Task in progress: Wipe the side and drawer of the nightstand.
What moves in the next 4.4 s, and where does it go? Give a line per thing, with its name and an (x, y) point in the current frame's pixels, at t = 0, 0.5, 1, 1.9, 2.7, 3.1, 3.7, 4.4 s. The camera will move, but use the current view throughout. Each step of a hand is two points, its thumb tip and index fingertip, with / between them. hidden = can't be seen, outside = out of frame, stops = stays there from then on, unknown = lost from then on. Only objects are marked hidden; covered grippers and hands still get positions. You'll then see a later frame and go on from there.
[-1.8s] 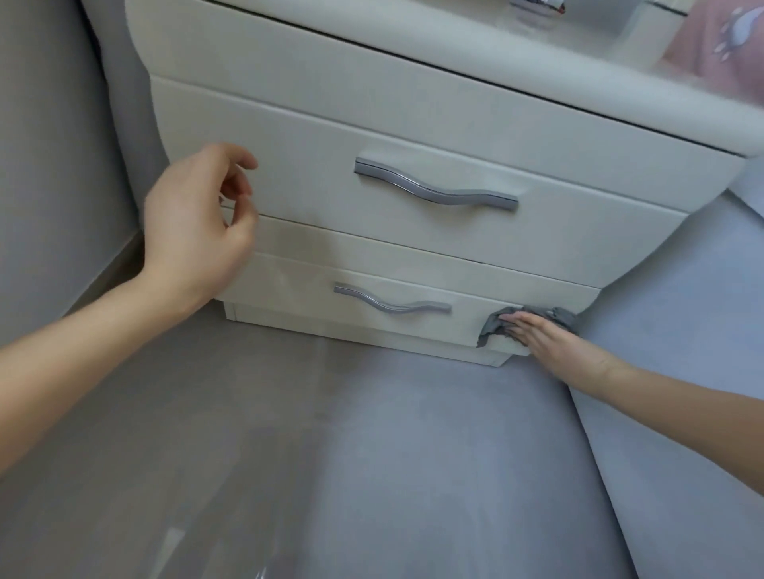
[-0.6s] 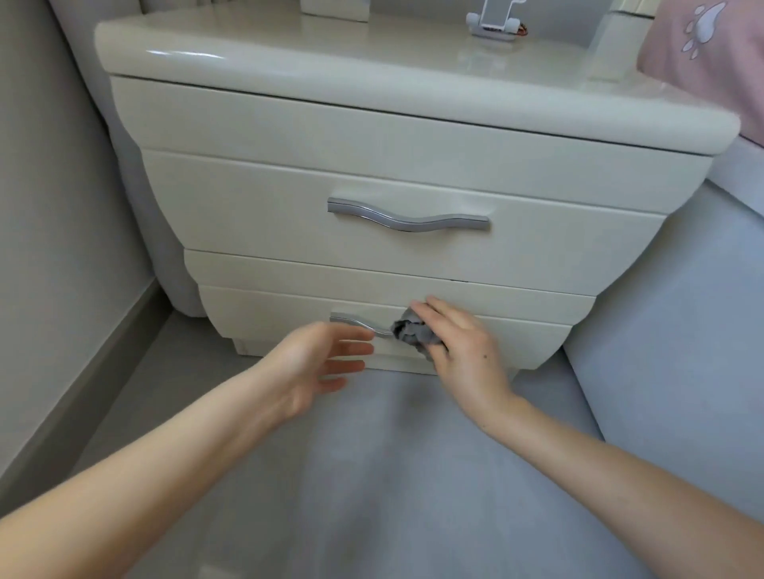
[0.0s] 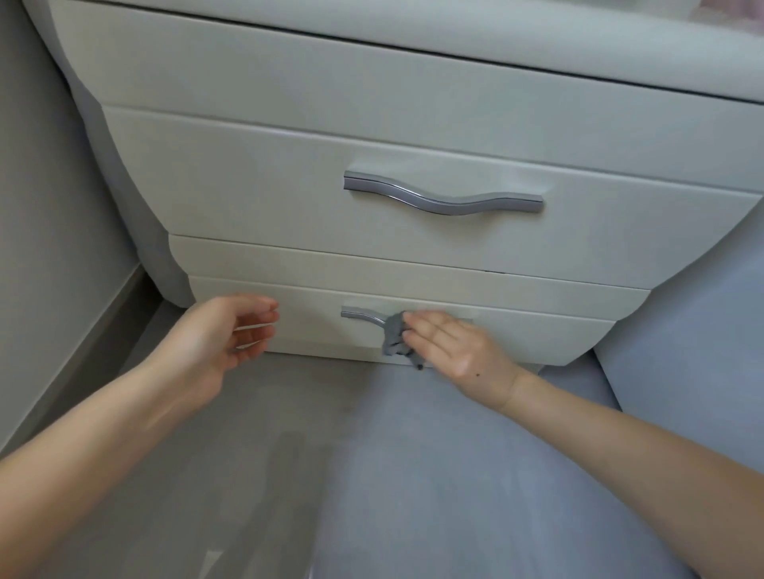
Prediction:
gray cleaning rag: (403, 338) (423, 327) (478, 191) (700, 118) (458, 265) (502, 276) (539, 370) (759, 183)
left hand: (269, 306)/(280, 306) (291, 297)/(301, 297) (276, 278)/(286, 269) (567, 16)/outside (611, 53)/(639, 9) (615, 51)/(652, 5) (614, 47)/(637, 12) outside
right hand: (427, 332)/(411, 327) (448, 317)/(434, 317) (542, 197)/(501, 163) (703, 155)/(713, 118) (484, 256)/(461, 269) (514, 277)/(503, 285) (522, 401)/(532, 378) (753, 144)/(743, 124)

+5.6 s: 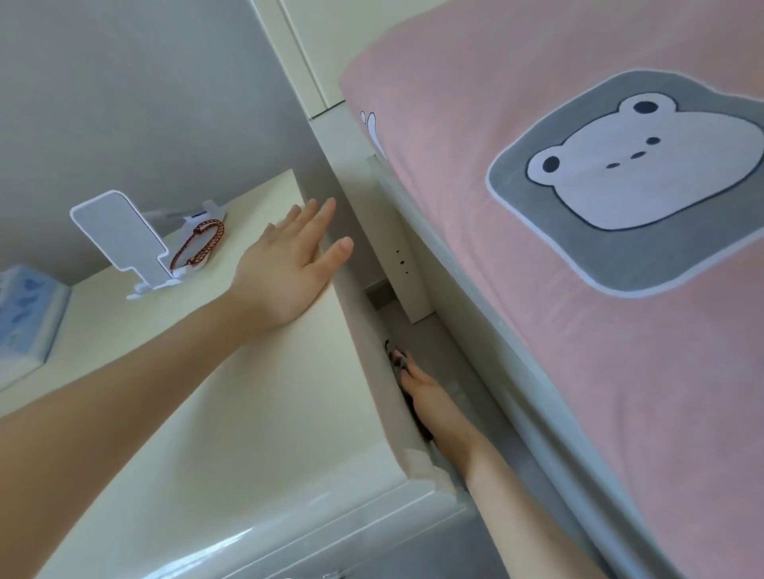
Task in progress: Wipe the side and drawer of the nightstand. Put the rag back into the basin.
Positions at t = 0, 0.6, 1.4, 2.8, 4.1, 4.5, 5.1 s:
gray cleaning rag: (405, 384) (367, 317) hidden (462, 436) outside outside outside
left hand: (346, 240)/(332, 199) (347, 245)/(349, 195) (341, 237)/(344, 188) (330, 224)/(325, 192) outside outside outside
right hand: (395, 365)/(388, 342) (365, 312)/(366, 269) (345, 270)/(333, 245) (470, 428)/(455, 400) outside outside outside

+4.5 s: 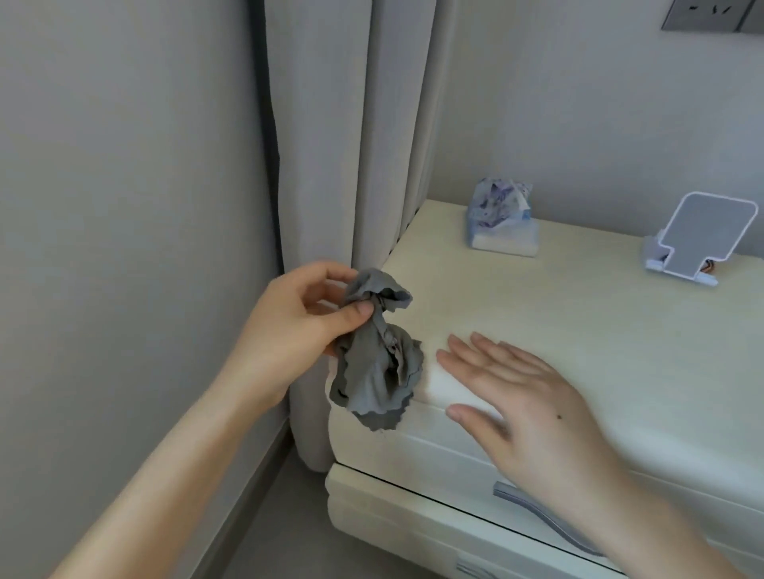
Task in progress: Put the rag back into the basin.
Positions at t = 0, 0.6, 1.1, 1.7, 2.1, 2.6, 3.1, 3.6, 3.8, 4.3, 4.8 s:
gray cleaning rag: (376, 352) (518, 239) hidden hidden hidden hidden hidden hidden hidden hidden hidden
left hand: (374, 302)/(376, 283) (531, 195)/(533, 178) unknown
right hand: (451, 405)/(437, 363) (646, 207)/(645, 186) unknown

